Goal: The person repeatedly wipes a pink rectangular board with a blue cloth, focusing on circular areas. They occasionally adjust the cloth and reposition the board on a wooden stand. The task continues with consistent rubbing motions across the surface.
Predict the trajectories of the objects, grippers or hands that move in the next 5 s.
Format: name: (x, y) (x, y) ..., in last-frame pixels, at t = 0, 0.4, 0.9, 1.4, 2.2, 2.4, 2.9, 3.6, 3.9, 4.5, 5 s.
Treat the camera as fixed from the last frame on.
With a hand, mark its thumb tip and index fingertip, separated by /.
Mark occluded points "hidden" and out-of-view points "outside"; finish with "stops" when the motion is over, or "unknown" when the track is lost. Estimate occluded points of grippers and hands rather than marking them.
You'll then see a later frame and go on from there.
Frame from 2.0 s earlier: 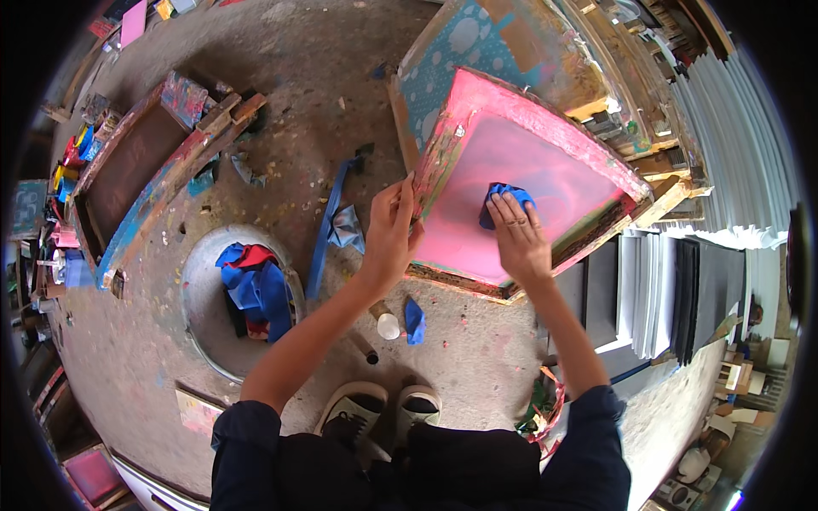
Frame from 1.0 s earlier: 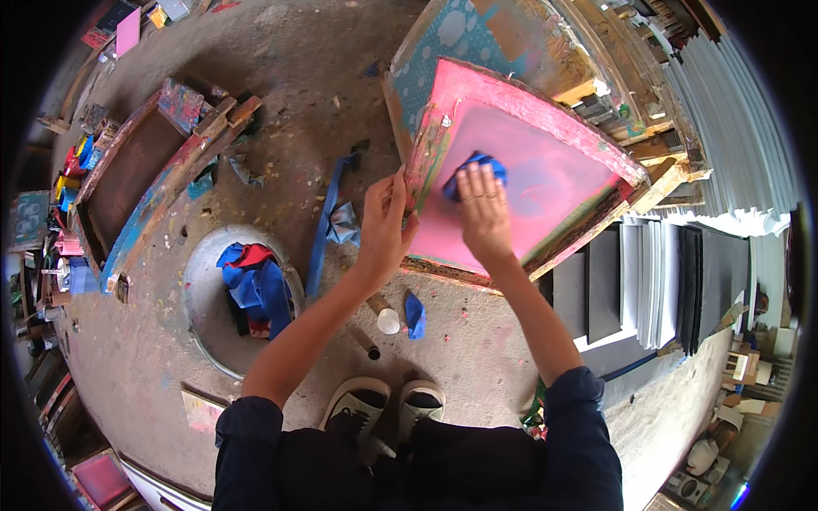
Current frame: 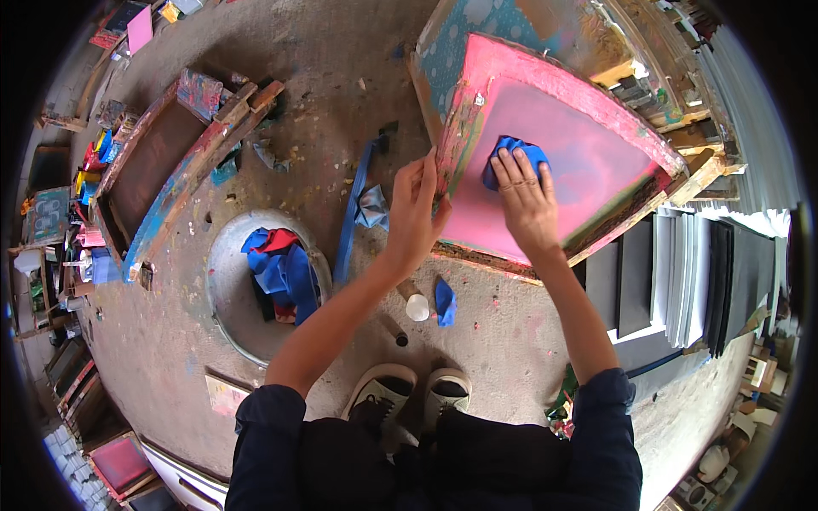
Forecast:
pink screen-printing frame: (552, 162) (548, 176) (545, 174) (546, 170) (547, 161) (550, 168) (553, 170) (542, 176) (542, 173) (536, 173) (543, 176)
stained dark blue cloth: (514, 158) (479, 255) (478, 264) stops
bright blue cloth: (445, 301) (445, 301) (458, 295) (532, 164) (513, 142) (518, 170) (513, 185) (512, 172) (490, 180) (505, 199) (485, 168)
left hand: (440, 201)/(436, 155) (443, 209)/(431, 163) (439, 211)/(428, 164) (438, 210)/(431, 164) (439, 216)/(433, 168) (436, 213)/(431, 165) stops
right hand: (511, 190)/(497, 159) (480, 274)/(476, 256) (461, 291)/(469, 282) (519, 176)/(526, 160) (497, 214)/(481, 190) (509, 216)/(494, 190) (513, 219)/(497, 194) (499, 217)/(489, 192) (496, 217)/(478, 194) (513, 230)/(498, 207) (497, 211)/(479, 183)

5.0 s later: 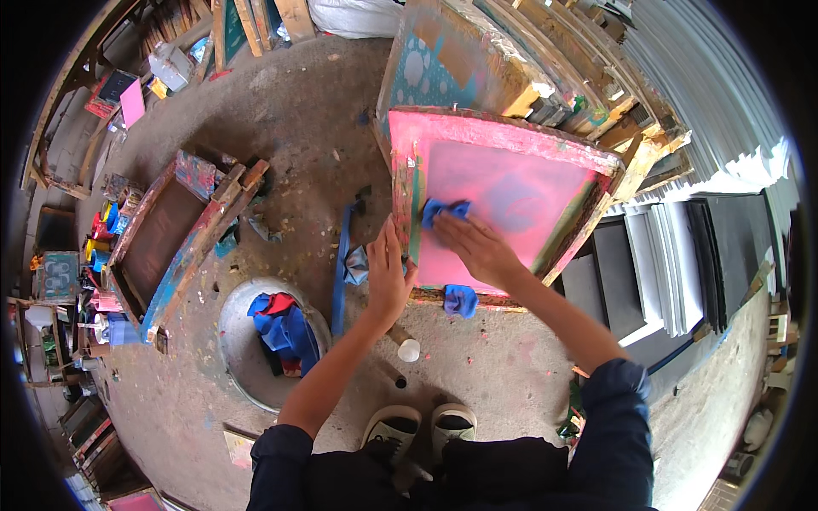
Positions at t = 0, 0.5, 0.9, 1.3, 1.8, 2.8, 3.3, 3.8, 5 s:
pink screen-printing frame: (498, 207) (493, 206) (490, 213) (527, 221) (783, 327) hidden (621, 300) (504, 216) (491, 263)
stained dark blue cloth: (460, 300) (460, 300) (460, 300) (460, 300) (460, 300) (460, 300) (460, 300) (460, 300) (496, 314)
bright blue cloth: (444, 212) (446, 275) (439, 347) stops
left hand: (411, 260)/(391, 221) (407, 256)/(386, 220) (416, 235)/(395, 213) (427, 235)/(409, 213) unknown
right hand: (462, 248)/(441, 226) (461, 312)/(439, 295) (565, 266)/(602, 248) (594, 269)/(590, 255) unknown

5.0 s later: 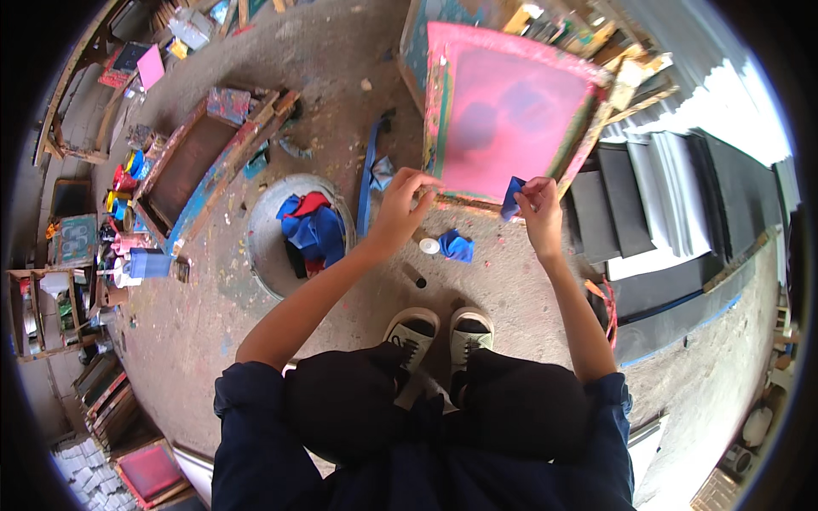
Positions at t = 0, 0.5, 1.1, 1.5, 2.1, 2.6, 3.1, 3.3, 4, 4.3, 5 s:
pink screen-printing frame: (509, 121) (509, 121) (509, 121) (509, 121) (509, 121) (509, 121) (509, 121) (509, 121) (509, 121) (493, 102) (490, 93)
stained dark blue cloth: (514, 198) hidden (435, 502) (469, 205) (452, 201) (464, 205) (462, 203) (467, 196) (467, 110) (446, 104) (449, 100)
small white plastic bottle: (429, 245) (429, 245) (429, 245) (429, 245) (452, 236) (461, 234) (458, 229) (433, 225) (427, 226) stops
left hand: (434, 199)/(438, 186) (530, 244)/(518, 171) (484, 199)/(482, 190) (435, 265)/(428, 227) (456, 248)/(449, 229) (460, 246)/(449, 232) (458, 243)/(450, 225) (436, 235)/(432, 215) (434, 228)/(430, 200) (440, 150)/(423, 119) (445, 152)/(430, 116)
right hand: (515, 193)/(527, 186) (547, 189)/(575, 157) (512, 207)/(504, 200) (486, 221)/(487, 213) (477, 227)/(473, 217) (480, 231)/(479, 224) (482, 229)/(480, 222) (492, 217)/(487, 214) (498, 141)/(502, 137) (489, 134)/(489, 126) (487, 141)/(478, 135)

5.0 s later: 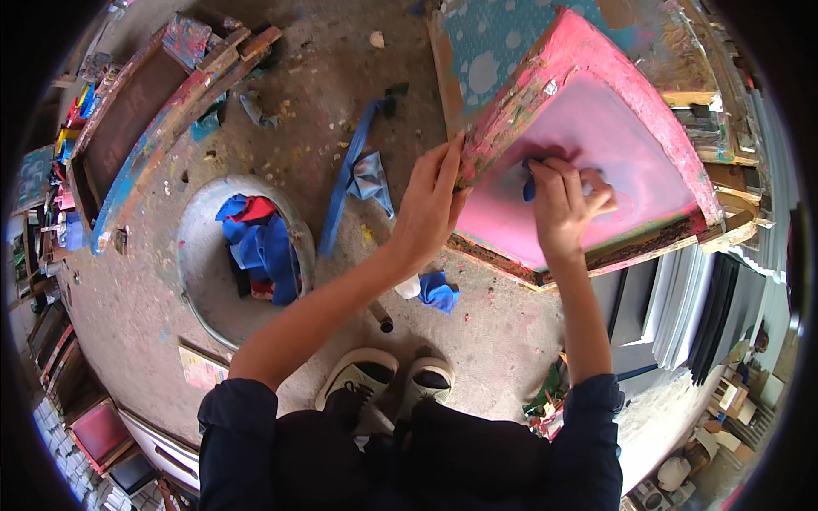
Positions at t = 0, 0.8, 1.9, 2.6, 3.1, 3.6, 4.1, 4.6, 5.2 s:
pink screen-printing frame: (582, 166) (579, 166) (586, 165) (584, 164) (588, 168) (586, 168) (593, 171) (598, 180) (599, 179)
stained dark blue cloth: (532, 181) (536, 177) (537, 183) (535, 193) (556, 190) (562, 182) (514, 176) (528, 169) (555, 167)
right hand: (523, 190)/(514, 178) (535, 180)/(530, 170) (534, 198)/(530, 183) (538, 198)/(532, 191) (553, 198)/(550, 192) (563, 185)/(561, 176) (527, 183)/(520, 173) (517, 179)/(515, 163) (535, 174)/(535, 153)

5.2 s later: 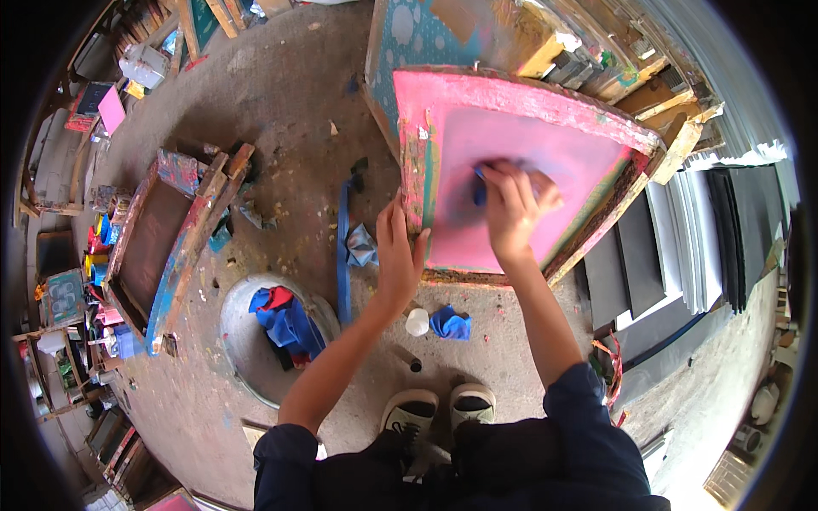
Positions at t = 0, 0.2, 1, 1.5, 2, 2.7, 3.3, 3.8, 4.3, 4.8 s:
stained dark blue cloth: (483, 184) (476, 205) (471, 200) (474, 218) (486, 201) (486, 291) stops
bright blue cloth: (450, 323) (450, 323) (450, 323) (450, 323) (450, 323) (450, 323) (511, 187) (500, 196) (451, 205) (497, 203)
right hand: (487, 194)/(477, 176) (483, 210)/(472, 204) (478, 206)/(469, 198) (481, 223)/(471, 214) (494, 203)/(485, 195) (457, 324)/(458, 314) (473, 211)/(484, 183) (468, 234)/(473, 202) (442, 245)/(444, 204) (455, 234)/(478, 192)

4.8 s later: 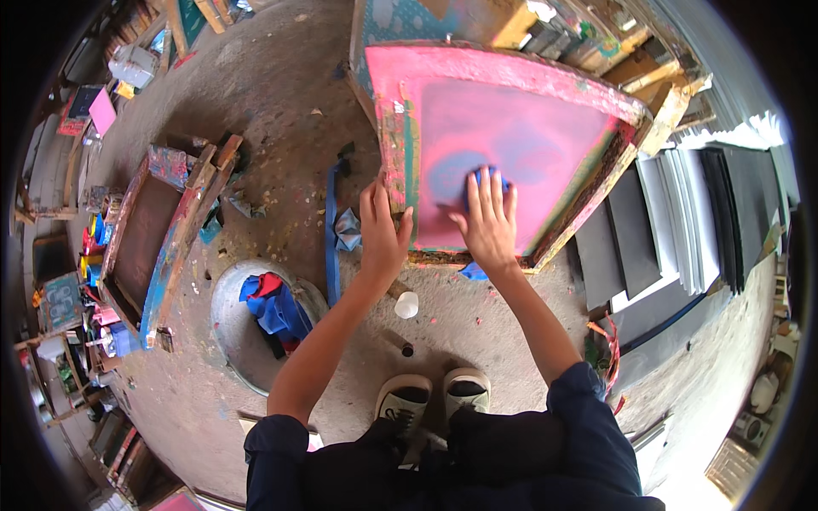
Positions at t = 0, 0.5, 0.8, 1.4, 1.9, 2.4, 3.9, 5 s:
stained dark blue cloth: (473, 271) (473, 271) (473, 271) (473, 271) (473, 271) hidden (481, 265) (438, 393)
bright blue cloth: (486, 181) (479, 151) (495, 173) (445, 195) (456, 219) (501, 331) (447, 331) (447, 331)
left hand: (410, 208)/(385, 171) (410, 211)/(384, 173) (409, 210)/(383, 174) (402, 210)/(388, 175) (402, 226)/(389, 191) (485, 349)/(490, 321) (440, 331)/(443, 319) (456, 361)/(457, 340)
right hand: (444, 214)/(466, 171) (437, 195)/(460, 154) (450, 198)/(465, 162) (428, 225)/(437, 188) (467, 242)/(448, 219) (511, 331)/(513, 312) (486, 250)/(502, 240) (468, 366)/(476, 329)

